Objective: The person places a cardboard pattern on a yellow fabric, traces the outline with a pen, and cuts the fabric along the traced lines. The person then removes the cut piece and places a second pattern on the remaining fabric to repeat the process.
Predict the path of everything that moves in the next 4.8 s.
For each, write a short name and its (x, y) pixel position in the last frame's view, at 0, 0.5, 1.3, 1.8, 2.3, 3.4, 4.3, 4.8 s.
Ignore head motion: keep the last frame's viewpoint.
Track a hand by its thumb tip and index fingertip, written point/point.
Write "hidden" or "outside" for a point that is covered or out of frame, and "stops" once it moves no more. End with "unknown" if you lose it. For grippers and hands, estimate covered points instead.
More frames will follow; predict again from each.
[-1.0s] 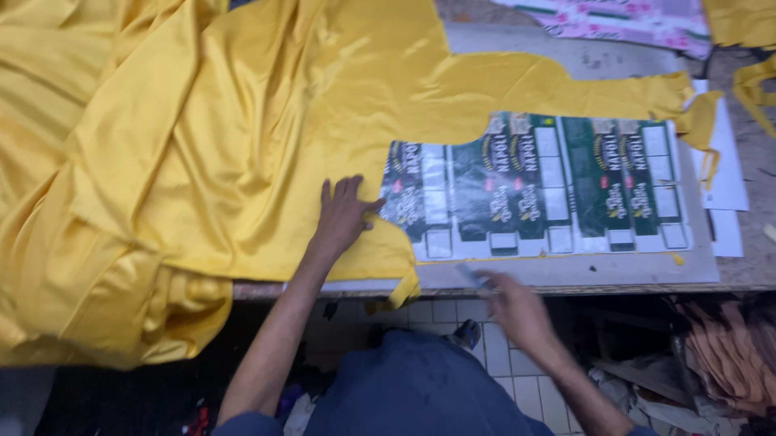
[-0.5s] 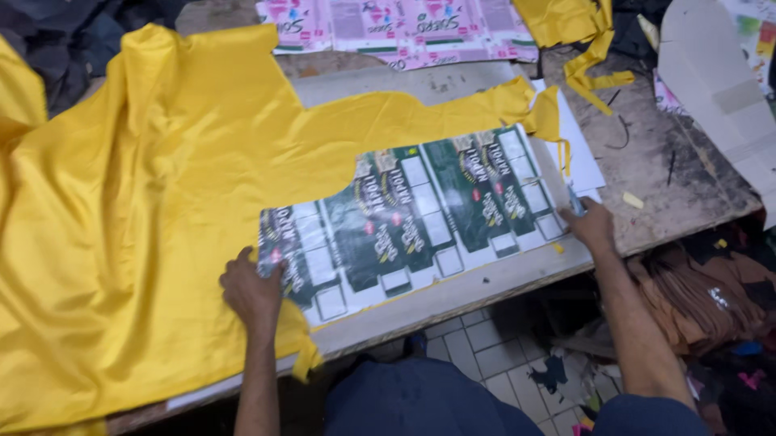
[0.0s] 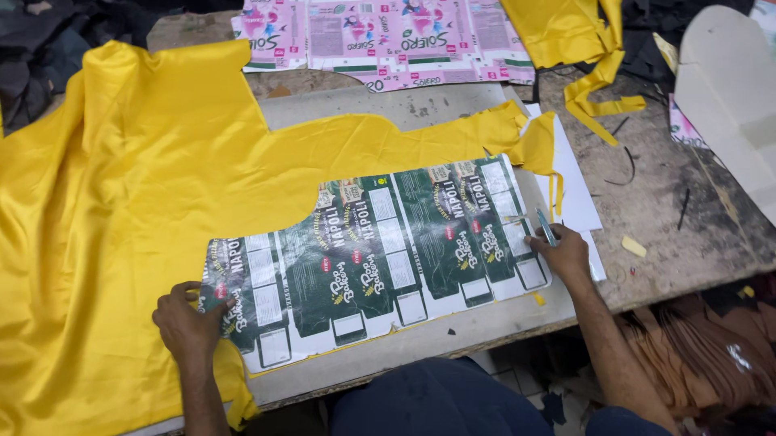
green printed cardboard pattern: (380, 257) (385, 253) (387, 249) (391, 250) (391, 244) stops
blue utility knife: (546, 229) (543, 213) (549, 197) (544, 198) (543, 195) (540, 194) (539, 197) (552, 194)
left hand: (231, 303)/(197, 290) (219, 290)/(201, 290) (211, 283)/(202, 281) (217, 282)/(203, 279) (217, 279)/(204, 278) (220, 275)/(207, 271) (217, 278)/(205, 274) (217, 281)/(205, 278)
right hand: (528, 240)/(543, 232) (530, 224)/(537, 225) (534, 211)/(541, 209) (530, 213)/(538, 214) (526, 207)/(533, 208) (525, 205)/(533, 206) (524, 209)/(533, 209) (543, 201)/(553, 198)

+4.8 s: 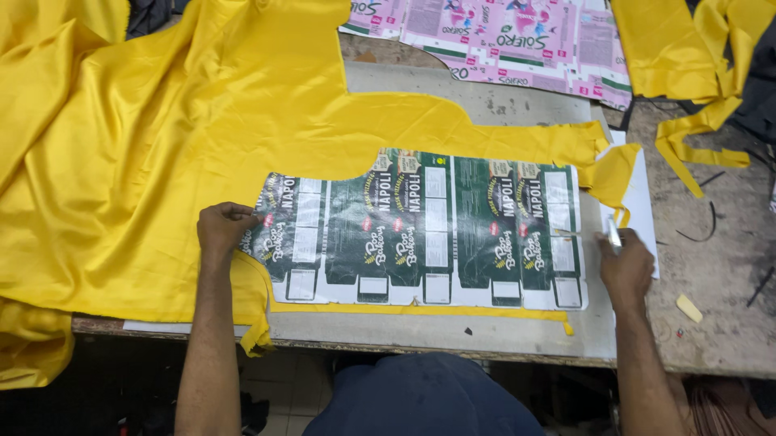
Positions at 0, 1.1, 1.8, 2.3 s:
blue utility knife: (612, 234) (414, 309) (277, 213) (286, 204)
left hand: (260, 219)/(251, 214) (206, 217)/(206, 195) (276, 196)/(315, 180) (285, 201)/(323, 191)
right hand: (600, 238)/(612, 238) (412, 321)/(421, 302) (273, 214)/(284, 200) (281, 205)/(291, 192)

